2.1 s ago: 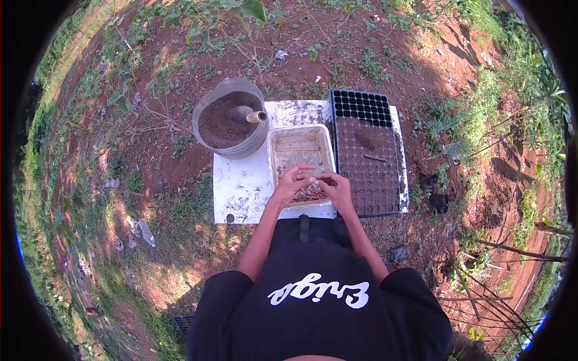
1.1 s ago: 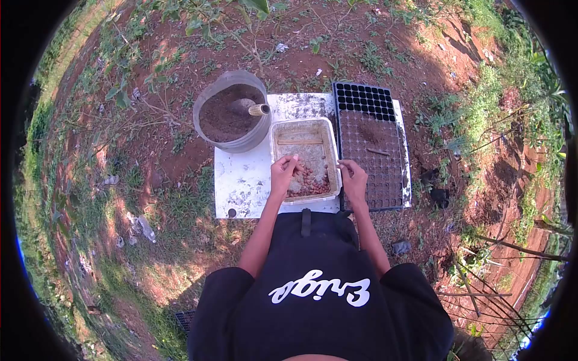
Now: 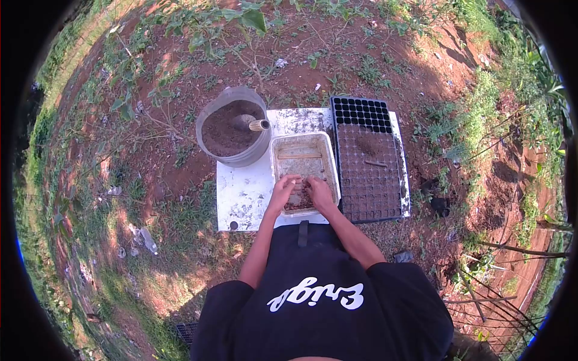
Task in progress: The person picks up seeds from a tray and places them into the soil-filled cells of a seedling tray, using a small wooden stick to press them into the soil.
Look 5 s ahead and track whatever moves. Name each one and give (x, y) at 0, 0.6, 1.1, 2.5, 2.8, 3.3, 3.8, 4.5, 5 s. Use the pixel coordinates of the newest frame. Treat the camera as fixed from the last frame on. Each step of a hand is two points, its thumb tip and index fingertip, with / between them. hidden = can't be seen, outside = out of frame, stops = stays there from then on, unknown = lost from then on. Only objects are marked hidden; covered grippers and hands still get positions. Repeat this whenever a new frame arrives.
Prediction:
small reddish seed: hidden (308, 182) (310, 183) (325, 168) (323, 169) (340, 177) (369, 149) hidden hidden
left hand: (295, 181)/(299, 176) (306, 184)/(305, 177) (307, 183)/(307, 175) (315, 167)/(316, 163) (318, 171)/(320, 169) (338, 175)/(338, 176) (361, 155)/(360, 152) (361, 141)/(360, 130) (360, 140)/(354, 128)
right hand: (307, 189)/(307, 182) (310, 180)/(308, 180) (310, 187)/(312, 182) (325, 169)/(323, 168) (326, 170)/(325, 169) (343, 180)/(343, 177) (370, 149)/(371, 148) (364, 128)/(365, 128) (364, 127)/(362, 127)

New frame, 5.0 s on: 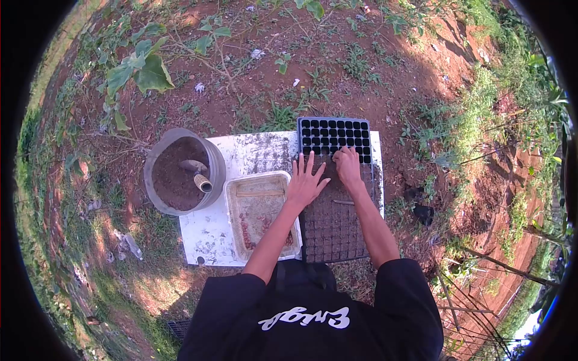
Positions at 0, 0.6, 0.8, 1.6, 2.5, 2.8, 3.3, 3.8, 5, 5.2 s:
small wooden stick: (343, 202) (343, 202) (343, 202) (344, 205) (349, 168) (330, 177) (330, 176) (332, 169) (331, 153) (328, 155)
left hand: (328, 179)/(324, 162) (327, 179)/(321, 163) (326, 179)/(320, 164) (327, 181)/(323, 168) (315, 184)/(321, 178) (313, 180)/(316, 179) stops
right hand: (337, 158)/(335, 158) (339, 163)/(337, 155) (336, 164)/(336, 157) (350, 212)/(353, 205) (354, 172)/(355, 168) (341, 180)/(339, 176) (342, 175)/(338, 173) (344, 169)/(341, 167) (342, 154)/(340, 152) (339, 155)/(336, 152)

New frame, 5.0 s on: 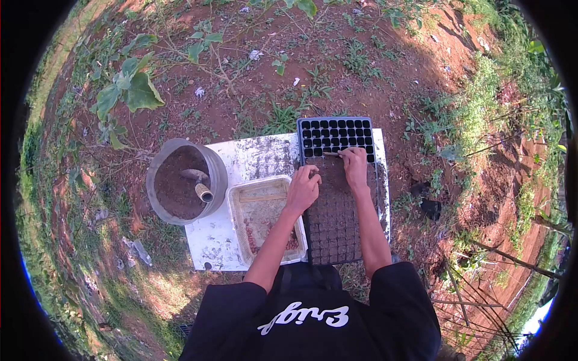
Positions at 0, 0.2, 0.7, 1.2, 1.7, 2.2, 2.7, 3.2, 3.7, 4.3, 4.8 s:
small wooden stick: (333, 154) (330, 156) (361, 163) (352, 168) (346, 170) (338, 170) (340, 163) (335, 159) (328, 161) (347, 162) (339, 168)
right hand: (345, 155)/(342, 152) (341, 156)/(338, 153) (368, 171)/(369, 166) (356, 176)/(356, 172) (355, 177)/(354, 172) (350, 172)/(348, 169) (352, 165)/(349, 163) (349, 162)/(345, 159) (340, 160)/(337, 156) (359, 165)/(356, 162) (351, 167)/(347, 165)

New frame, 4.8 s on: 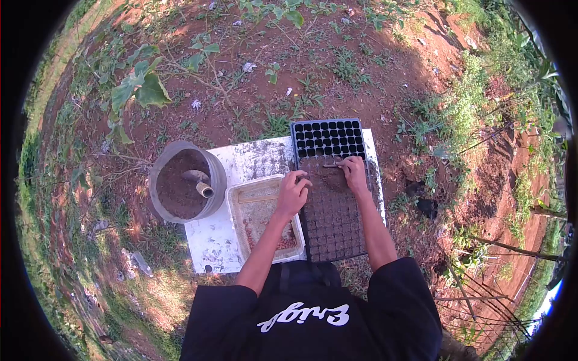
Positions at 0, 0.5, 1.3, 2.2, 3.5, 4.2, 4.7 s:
small wooden stick: (331, 166) (346, 194) (332, 217) (350, 198) (342, 161) stops
left hand: (304, 187)/(308, 184) (269, 225)/(266, 223) (255, 241)/(255, 236) (260, 234)/(262, 229) (318, 229)/(318, 219) stops
right hand: (343, 165)/(339, 163) (350, 202)/(351, 198) (268, 216)/(259, 210) (354, 203)/(355, 195) (349, 158)/(348, 159) (348, 159)/(346, 157) (347, 152)/(343, 153)

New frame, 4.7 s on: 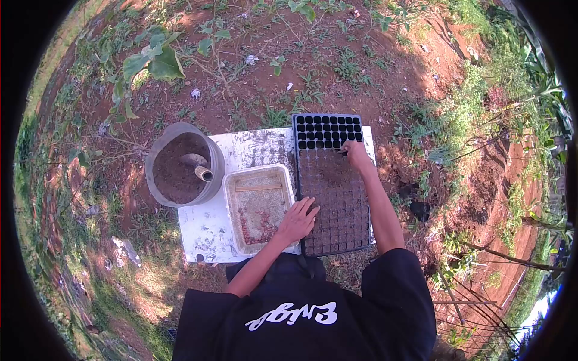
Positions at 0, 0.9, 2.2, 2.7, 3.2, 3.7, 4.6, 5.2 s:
small wooden stick: (342, 151) (341, 150) (330, 206) stops
left hand: (314, 219)/(317, 207) (313, 220)/(316, 208) (250, 231)/(251, 223) (254, 236)/(256, 229) (254, 227)/(253, 215) (261, 234)/(264, 224) (257, 244)/(260, 241) (259, 241)/(263, 234)
right hand: (347, 146)/(343, 148) (348, 147)/(344, 146) (269, 223)/(260, 210) (273, 234)/(268, 228) (281, 225)/(279, 221) (269, 225)/(267, 217) (282, 231)/(278, 231) (280, 236)/(280, 233)

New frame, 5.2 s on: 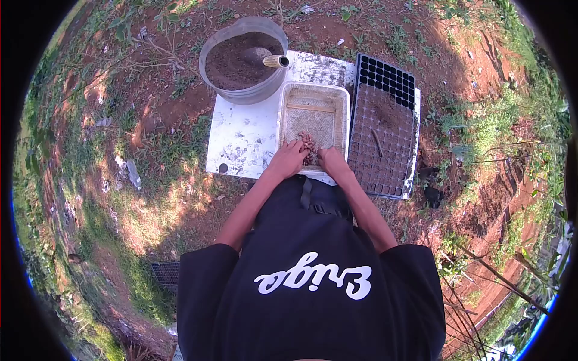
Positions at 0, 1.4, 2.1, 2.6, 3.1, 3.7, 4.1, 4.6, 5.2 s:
small wooden stick: (377, 143) (377, 143) (377, 143) (377, 143) (377, 143) (377, 143) (377, 143) (377, 143) (385, 129)
small reddish seed: hidden (318, 151) (364, 139) (398, 104) hidden hidden hidden hidden hidden
left hand: (300, 158)/(305, 153) (314, 150)/(312, 148) (362, 136)/(357, 138) (383, 120)/(380, 95) stops
right hand: (321, 160)/(321, 157) (317, 152)/(317, 149) (363, 142)/(362, 140) (399, 105)/(401, 104) (394, 98)/(394, 98) (398, 96)/(398, 93) (395, 96)/(397, 93) (400, 106)/(401, 101) (387, 132)/(389, 125)

